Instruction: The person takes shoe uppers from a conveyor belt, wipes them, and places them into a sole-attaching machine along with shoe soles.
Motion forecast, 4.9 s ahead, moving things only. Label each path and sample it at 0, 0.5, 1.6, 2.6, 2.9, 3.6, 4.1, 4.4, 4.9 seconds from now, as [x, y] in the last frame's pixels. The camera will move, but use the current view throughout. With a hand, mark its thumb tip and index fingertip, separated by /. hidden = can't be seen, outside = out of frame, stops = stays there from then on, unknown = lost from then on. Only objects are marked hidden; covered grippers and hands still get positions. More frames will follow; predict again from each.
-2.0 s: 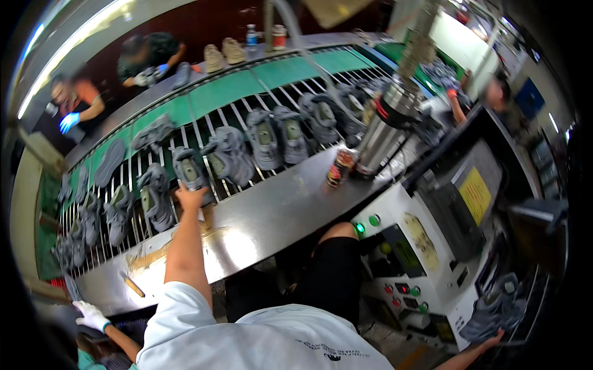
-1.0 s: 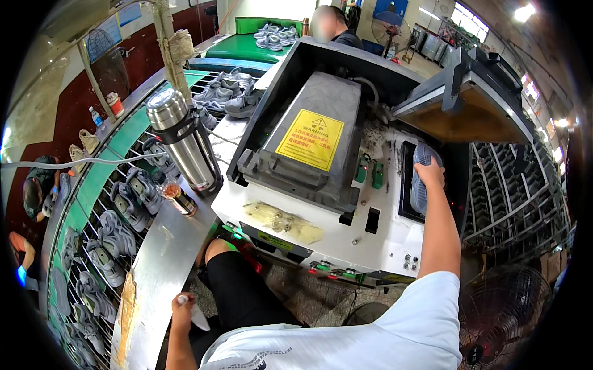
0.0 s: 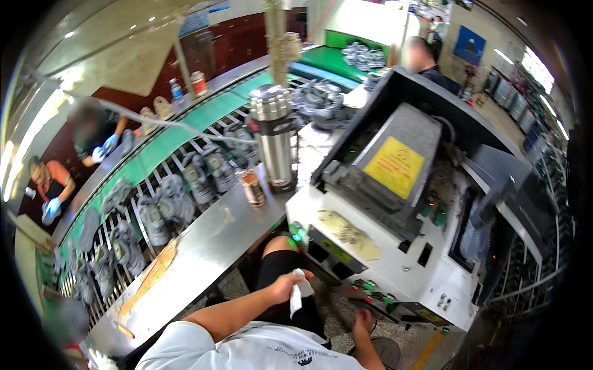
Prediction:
gray sneaker with green last: hidden hidden [391, 173] [399, 171] [399, 170] [395, 164] [415, 192] [369, 209] [133, 285]
white paper tissue: [299, 290] [243, 295] hidden hidden hidden hidden hidden [149, 315] [151, 343]
left hand: [303, 279]/[312, 277] [228, 276]/[237, 269] outside outside outside outside [105, 350]/[128, 355] [150, 293]/[153, 299] [140, 337]/[139, 333]
right hand: [357, 314]/[359, 311] [246, 296]/[246, 290] [392, 183]/[401, 174] [397, 154]/[417, 152] [397, 153]/[417, 150] [390, 154]/[417, 149] [414, 206]/[436, 205] [380, 237]/[373, 215] [169, 302]/[157, 290]

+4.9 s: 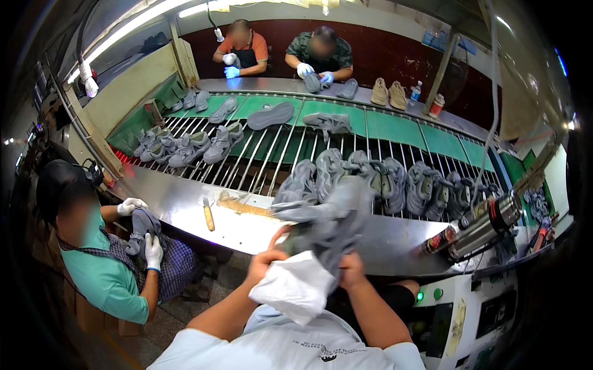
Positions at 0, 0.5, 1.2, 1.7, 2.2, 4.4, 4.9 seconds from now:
gray sneaker with green last: [329, 225] [250, 212] [251, 204] [261, 202] [292, 185] [325, 176] [325, 176]
gray sneaker with green last: [296, 184] [296, 184] [302, 189] [306, 193] [376, 251] hidden hidden
white paper tissue: [294, 285] [265, 244] [266, 236] [265, 232] [304, 190] [339, 298] hidden
left hand: [288, 271]/[289, 266] [253, 237]/[251, 233] [253, 229]/[251, 225] [256, 225]/[254, 220] [293, 181]/[292, 180] [358, 284]/[362, 278] [379, 313]/[394, 272]
right hand: [338, 263]/[332, 242] [273, 185]/[280, 168] [295, 186]/[302, 175] [290, 196]/[304, 172] [396, 257]/[406, 232] unknown

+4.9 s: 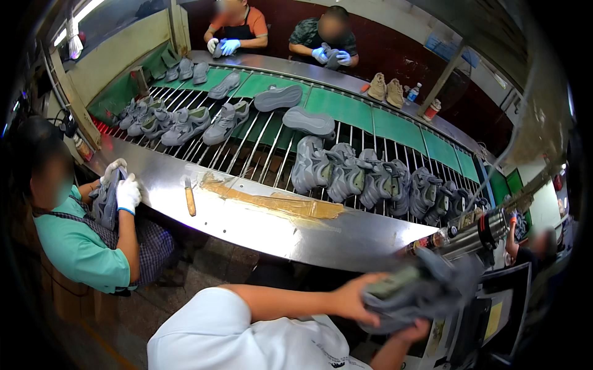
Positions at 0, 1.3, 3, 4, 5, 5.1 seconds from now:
gray sneaker with green last: [419, 292] [284, 153] stops
gray sneaker with ribbed sole: [309, 122] [391, 157] outside hidden hidden hidden
white paper tissue: hidden hidden [352, 361] [361, 319] hidden hidden
left hand: [368, 319]/[386, 279] [273, 221]/[273, 215] outside [368, 315]/[367, 315] outside outside
right hand: [418, 317]/[422, 290] [386, 185]/[413, 158] outside [376, 319]/[376, 308] [354, 318]/[356, 317] [355, 318]/[357, 317]

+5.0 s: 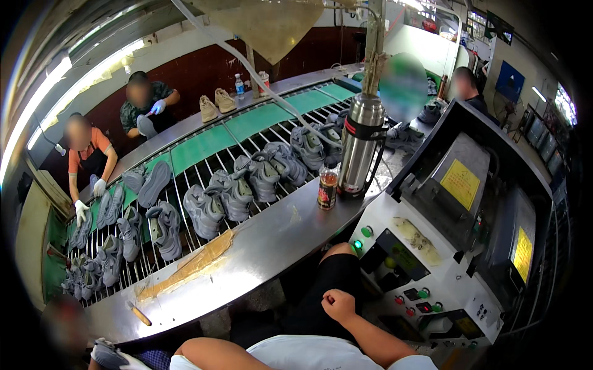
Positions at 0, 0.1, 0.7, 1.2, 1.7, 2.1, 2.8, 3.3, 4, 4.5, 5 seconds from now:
gray sneaker with green last: hidden hidden hidden hidden hidden [412, 191] [446, 180] [450, 168] [400, 202] [201, 282] [196, 298]
right hand: [326, 299]/[327, 298] [327, 298]/[328, 297] [326, 300]/[328, 299] [329, 299]/[330, 298] [330, 299]/[330, 298] [383, 260]/[383, 260] [451, 171]/[472, 168] [455, 180]/[479, 174] [445, 232]/[442, 216] [304, 279]/[268, 290] [314, 309]/[306, 293]

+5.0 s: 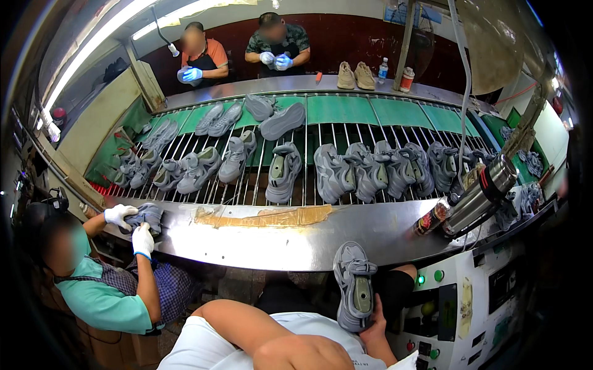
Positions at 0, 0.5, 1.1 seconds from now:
gray sneaker with green last: [355, 285] [328, 270] [251, 255]
white paper tissue: [404, 363] [347, 355] [297, 271]
left hand: outside outside [312, 291]/[292, 258]
right hand: [373, 312]/[372, 295] [341, 305]/[364, 284] [308, 303]/[321, 277]

